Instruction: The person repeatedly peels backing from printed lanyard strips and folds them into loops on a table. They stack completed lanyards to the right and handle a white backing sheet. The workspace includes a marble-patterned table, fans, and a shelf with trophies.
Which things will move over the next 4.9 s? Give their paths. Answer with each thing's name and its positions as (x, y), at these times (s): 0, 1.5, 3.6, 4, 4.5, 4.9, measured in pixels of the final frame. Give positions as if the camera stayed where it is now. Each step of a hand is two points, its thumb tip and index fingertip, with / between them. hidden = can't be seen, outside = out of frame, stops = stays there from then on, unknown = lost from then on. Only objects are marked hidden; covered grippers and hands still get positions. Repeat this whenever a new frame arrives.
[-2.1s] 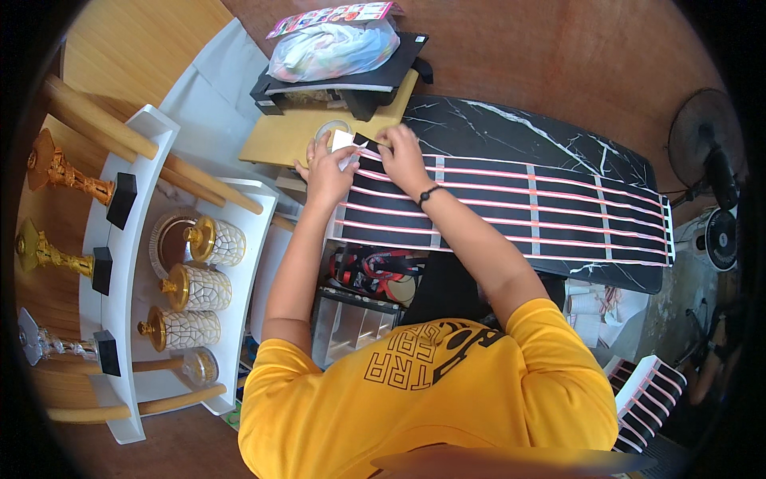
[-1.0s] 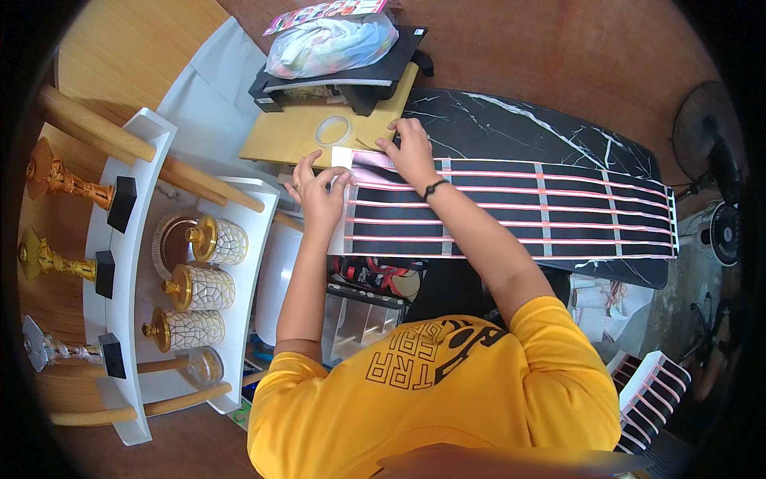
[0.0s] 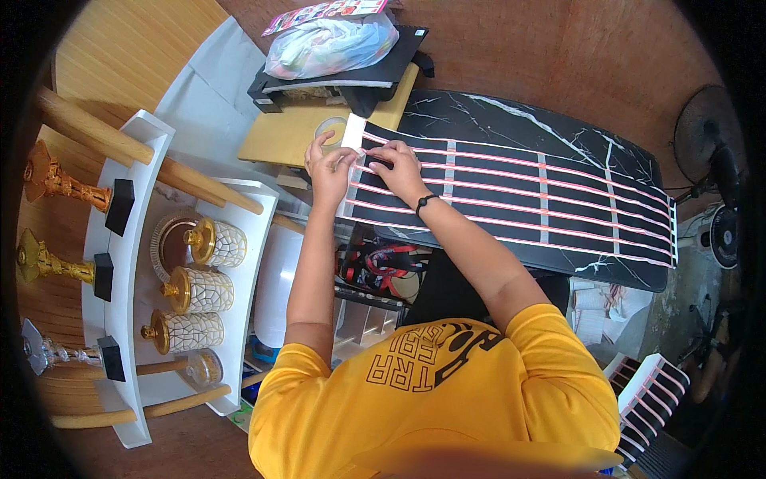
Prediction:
pink-striped tape strip: (354, 182) (354, 192) (338, 220) (333, 223) (319, 250) (311, 245)
left hand: (354, 157)/(353, 154) (333, 206)/(328, 202) (308, 249)/(305, 248) (308, 254)/(304, 253) (289, 278)/(285, 278) (278, 269)/(274, 268)
right hand: (372, 168)/(370, 155) (373, 158)/(375, 156) (357, 197)/(361, 195) (359, 187)/(363, 186) (358, 191)/(364, 179) (357, 218)/(359, 211)

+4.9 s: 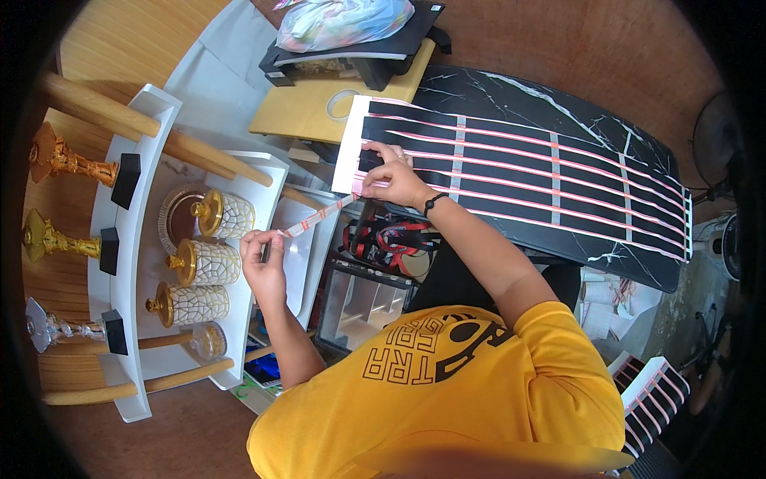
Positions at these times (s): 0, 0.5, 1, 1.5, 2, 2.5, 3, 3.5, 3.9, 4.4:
pink-striped tape strip: (318, 217) (324, 224) (349, 228) (337, 207) hidden hidden hidden hidden hidden hidden
left hand: (284, 241)/(280, 239) (290, 265)/(285, 262) (336, 260)/(341, 255) (331, 244)/(322, 244) (448, 112)/(450, 101) (460, 116)/(466, 104) (459, 115)/(463, 95) (446, 123)/(448, 115) (453, 103)/(452, 106) (453, 86)/(457, 81)
right hand: (367, 192)/(369, 185) (372, 171)/(376, 171) (376, 159)/(378, 158) (403, 140)/(404, 133) (462, 130)/(467, 119) (460, 127)/(469, 120) (459, 128)/(466, 124) (457, 136)/(473, 105) (458, 140)/(473, 91) (457, 140)/(476, 92)

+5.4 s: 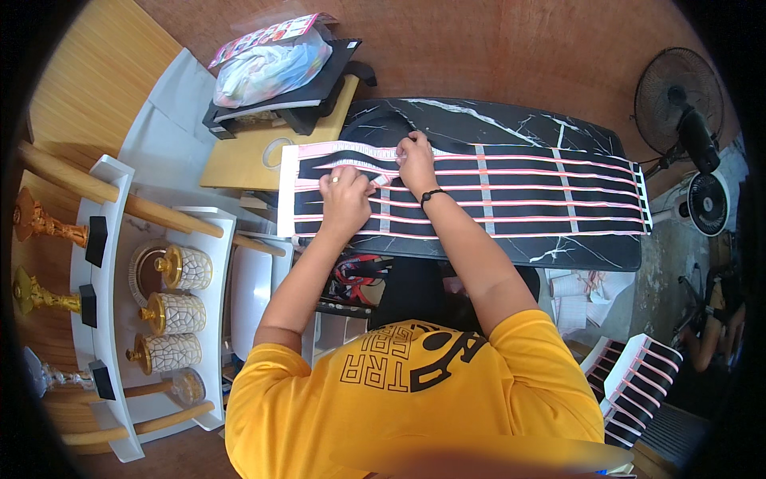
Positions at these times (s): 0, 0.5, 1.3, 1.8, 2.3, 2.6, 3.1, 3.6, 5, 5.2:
paper sheet with black lanyard strips: (456, 190) (454, 192) (441, 197) (440, 195) (489, 195) (487, 191) (487, 193) (440, 200) (481, 183) (480, 181)
pink-striped tape strip: (384, 195) (383, 196) (367, 205) (352, 223) (358, 236) (354, 237) (342, 240) (337, 242) (346, 273) (355, 284)
left hand: (370, 189)/(366, 190) (368, 197)/(364, 198) (347, 227)/(343, 229) (320, 249)/(317, 249) (340, 269)/(328, 272) (328, 271)/(312, 277) (317, 257)/(299, 260) (303, 273)/(299, 271) (322, 322)/(306, 314) (335, 319)/(321, 309)
right hand: (399, 159)/(401, 152) (392, 173)/(396, 170) (381, 196)/(382, 188) (377, 187)/(376, 181) (363, 206)/(369, 203) (364, 199)/(368, 196) (370, 210)/(368, 211) (384, 230)/(382, 218) (350, 206)/(360, 200) (350, 204)/(356, 198)

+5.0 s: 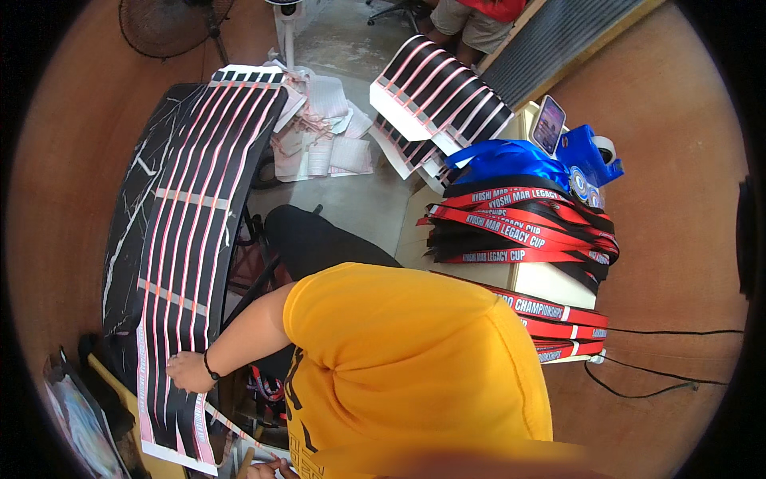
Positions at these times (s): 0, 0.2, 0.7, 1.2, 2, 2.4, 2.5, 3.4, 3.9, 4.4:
paper sheet with black lanyard strips: (181, 257) (179, 258) (177, 262) (179, 263) (185, 275) (184, 285) stops
pink-striped tape strip: (235, 428) (245, 422) (249, 403) (216, 406) (197, 430) stops
left hand: (281, 455)/(273, 468) (277, 445)/(268, 455) (237, 422)/(226, 429) (208, 418)/(195, 424) (143, 359)/(133, 355) (140, 282)/(136, 272) (143, 279)/(137, 270) (145, 273)/(133, 261) stops
right hand: (193, 394)/(189, 383) (192, 394)/(188, 386) (191, 396)/(186, 387) (194, 396)/(189, 387) (157, 264)/(150, 261) (153, 276)/(146, 268) stops

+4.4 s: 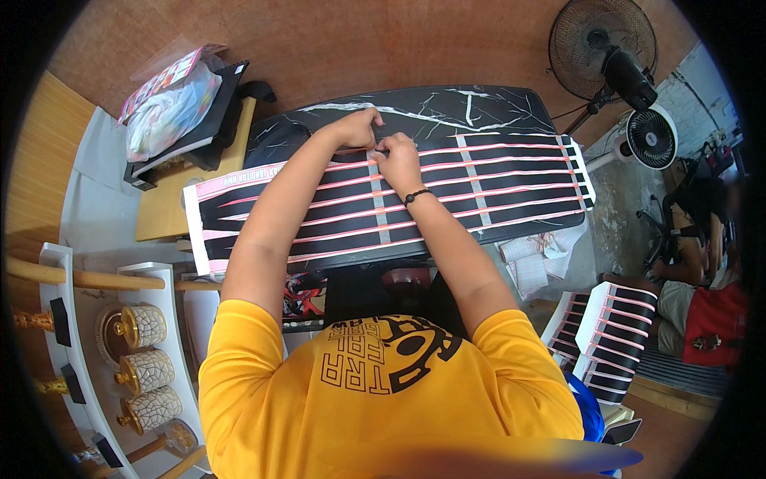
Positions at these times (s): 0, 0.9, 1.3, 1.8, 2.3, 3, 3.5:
paper sheet with black lanyard strips: (378, 192) (376, 192) (376, 193) (376, 194) (371, 202) (364, 202) (364, 205)
pink-striped tape strip: (377, 195) (377, 194) (376, 195) (376, 197) (371, 207) (364, 209) (361, 206)
left hand: (369, 145)/(377, 124) (364, 138)/(363, 137) (366, 128)/(365, 130) (365, 127)/(365, 127) (357, 151)/(367, 136) (350, 191)/(349, 192) (341, 192)/(339, 193)
right hand: (374, 156)/(381, 151) (371, 159)/(381, 121) (372, 160)/(380, 117) (372, 162)/(381, 117) (365, 170)/(375, 127) (371, 169)/(375, 151) (372, 183)/(374, 176)

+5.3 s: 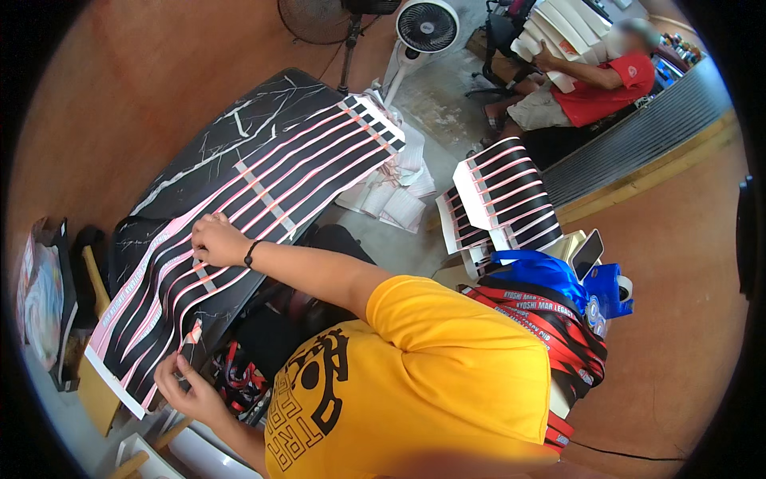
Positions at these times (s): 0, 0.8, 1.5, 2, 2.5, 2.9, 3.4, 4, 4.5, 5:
paper sheet with black lanyard strips: (209, 245) (200, 249) (199, 252) (209, 238) (200, 235) (201, 234) (206, 233) (198, 260) (194, 249) (201, 251)
pink-striped tape strip: (193, 334) (177, 301) (224, 303) (272, 457) (380, 440) (380, 442) hidden hidden hidden hidden
left hand: (177, 357)/(173, 356) (190, 336)/(177, 325) (226, 337)/(219, 326) (286, 462)/(284, 467) (388, 446)/(394, 453) (390, 448)/(390, 449) (369, 467)/(373, 469) (182, 287)/(175, 271) (184, 257)/(181, 249) (218, 265)/(203, 269)
right hand: (198, 256)/(200, 252) (203, 242)/(201, 241) (206, 237)/(202, 235) (207, 226)/(203, 225) (207, 221)/(203, 220) (208, 221)/(204, 219) (209, 223)/(206, 221) (215, 247)/(202, 241) (210, 248)/(208, 239) (213, 253)/(212, 244)

